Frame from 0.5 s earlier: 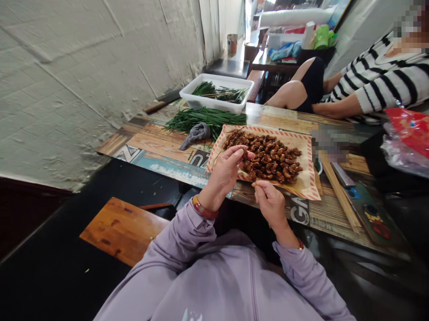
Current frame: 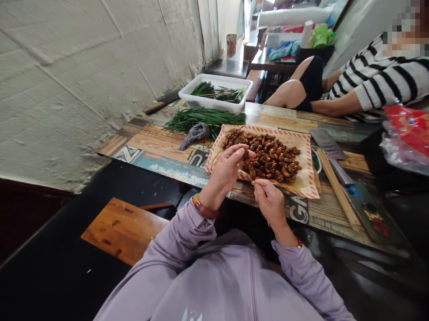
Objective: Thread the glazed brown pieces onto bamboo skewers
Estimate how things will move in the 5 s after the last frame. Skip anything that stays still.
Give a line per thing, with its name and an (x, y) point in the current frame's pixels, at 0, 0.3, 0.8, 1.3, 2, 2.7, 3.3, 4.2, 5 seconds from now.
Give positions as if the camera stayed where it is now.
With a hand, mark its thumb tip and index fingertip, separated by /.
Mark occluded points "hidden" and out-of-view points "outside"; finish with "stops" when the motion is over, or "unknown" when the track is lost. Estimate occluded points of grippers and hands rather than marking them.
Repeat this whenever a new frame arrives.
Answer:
glazed brown piece: (245, 154) (246, 154) (246, 155) (244, 154) (246, 153) (247, 170) (249, 169) (251, 158) (251, 159)
left hand: (245, 149)/(247, 147) (245, 150)/(247, 148) (245, 151)/(248, 149) (243, 148)/(245, 148) (245, 149)/(247, 150) (254, 162)/(252, 157) (257, 166)/(254, 160) (248, 154)/(252, 155) (249, 154)/(252, 151)

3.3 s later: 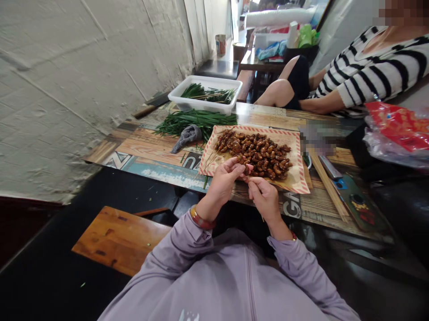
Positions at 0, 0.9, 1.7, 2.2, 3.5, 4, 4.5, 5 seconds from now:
glazed brown piece: (241, 169) (242, 158) (242, 159) (243, 160) (235, 154) stops
left hand: (248, 166)/(245, 161) (239, 155)/(243, 156) (240, 155)/(243, 152) (248, 165)/(242, 152) (233, 149)/(238, 146) (231, 149)/(236, 146) (234, 150)/(239, 149) (234, 151)/(238, 151)

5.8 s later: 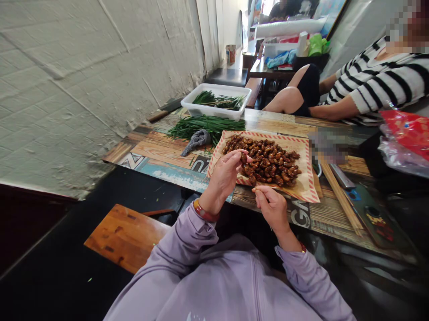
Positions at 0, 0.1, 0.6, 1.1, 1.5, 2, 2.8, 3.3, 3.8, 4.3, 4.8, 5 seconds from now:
bamboo skewer loaded with glazed brown pieces: (253, 181) (253, 181) (255, 180) (253, 179) (255, 175) (242, 167) (221, 152) (220, 152) (221, 152) stops
glazed brown piece: (244, 158) (244, 158) (249, 162) (248, 165) (250, 163) (233, 151) hidden hidden hidden hidden hidden hidden
left hand: (242, 154)/(246, 153) (242, 154)/(247, 154) (245, 159)/(246, 156) (247, 161)/(251, 163) (241, 161)/(245, 159) (204, 168)/(209, 166) (211, 165)/(213, 163) (209, 167)/(211, 166) (217, 173)/(215, 158) (218, 176)/(222, 169) (243, 161)/(241, 150) (252, 164)/(250, 156)
right hand: (257, 192)/(252, 192) (257, 192)/(252, 193) (259, 189)/(254, 189) (257, 189)/(252, 190) (257, 187)/(252, 186) (243, 170)/(243, 175) (217, 148)/(219, 156) (253, 184)/(249, 185) (261, 191)/(255, 190) (263, 192)/(257, 190) (300, 190)/(289, 186) (342, 189)/(334, 184)

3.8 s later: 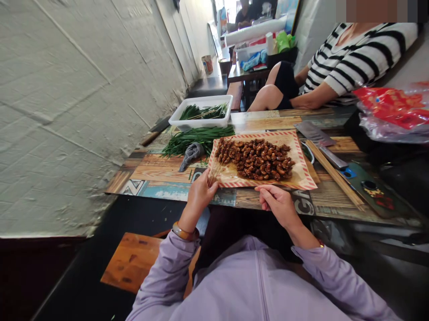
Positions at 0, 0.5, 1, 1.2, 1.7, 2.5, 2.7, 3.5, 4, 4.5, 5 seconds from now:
bundle of bamboo skewers: (334, 174) (334, 174) (334, 174) (334, 174) (318, 160) (296, 157) (245, 172) (242, 176) (247, 174) (324, 153) (323, 169)
left hand: (217, 181)/(212, 168) (218, 184)/(221, 176) (237, 166)/(234, 156) (246, 167)/(243, 159) (249, 171)/(251, 168) (241, 171)/(244, 167) (237, 174)/(240, 176) (230, 176)/(233, 186) (234, 173)/(234, 178) (205, 163)/(207, 163) (213, 168)/(215, 169)
right hand: (260, 190)/(256, 190) (263, 190)/(257, 189) (296, 181)/(286, 179) (335, 171)/(327, 169) (327, 174)/(328, 170) (293, 182)/(294, 181) (257, 197)/(255, 194) (255, 201)/(257, 203) (259, 198)/(259, 202) (324, 178)/(327, 171) (336, 178)/(332, 170)

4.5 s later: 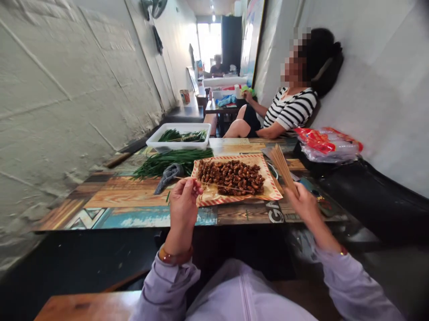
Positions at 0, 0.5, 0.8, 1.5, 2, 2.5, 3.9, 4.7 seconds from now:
bundle of bamboo skewers: (284, 171) (286, 184) (295, 190) stops
single bamboo skewer: (221, 186) (224, 192) (240, 198) stops
glazed brown piece: hidden hidden hidden hidden hidden (214, 169) (216, 176) (221, 177)
left hand: (193, 180)/(194, 181) (199, 185)/(200, 187) (208, 185)/(210, 188) (211, 175)/(211, 176) (210, 176)/(210, 178) (212, 177)/(213, 176) (216, 172)/(213, 172) (222, 175)/(218, 175)
right hand: (287, 190)/(289, 185) (295, 190)/(291, 184) (263, 197)/(257, 192) (244, 206)/(240, 208) stops

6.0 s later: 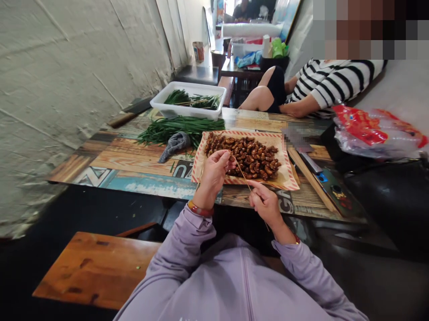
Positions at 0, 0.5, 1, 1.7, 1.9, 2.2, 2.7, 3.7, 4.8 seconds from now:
glazed brown piece: (231, 160) (230, 160) (228, 162) (228, 161) (228, 161) (227, 163) (231, 168) (235, 169) (238, 169)
left hand: (232, 153)/(229, 153) (230, 156)/(229, 155) (227, 156)/(225, 159) (228, 155)/(225, 156) (228, 156)/(223, 156) (228, 157)/(224, 157) (232, 161)/(228, 160) (233, 164)/(236, 162) (237, 163)/(240, 162)

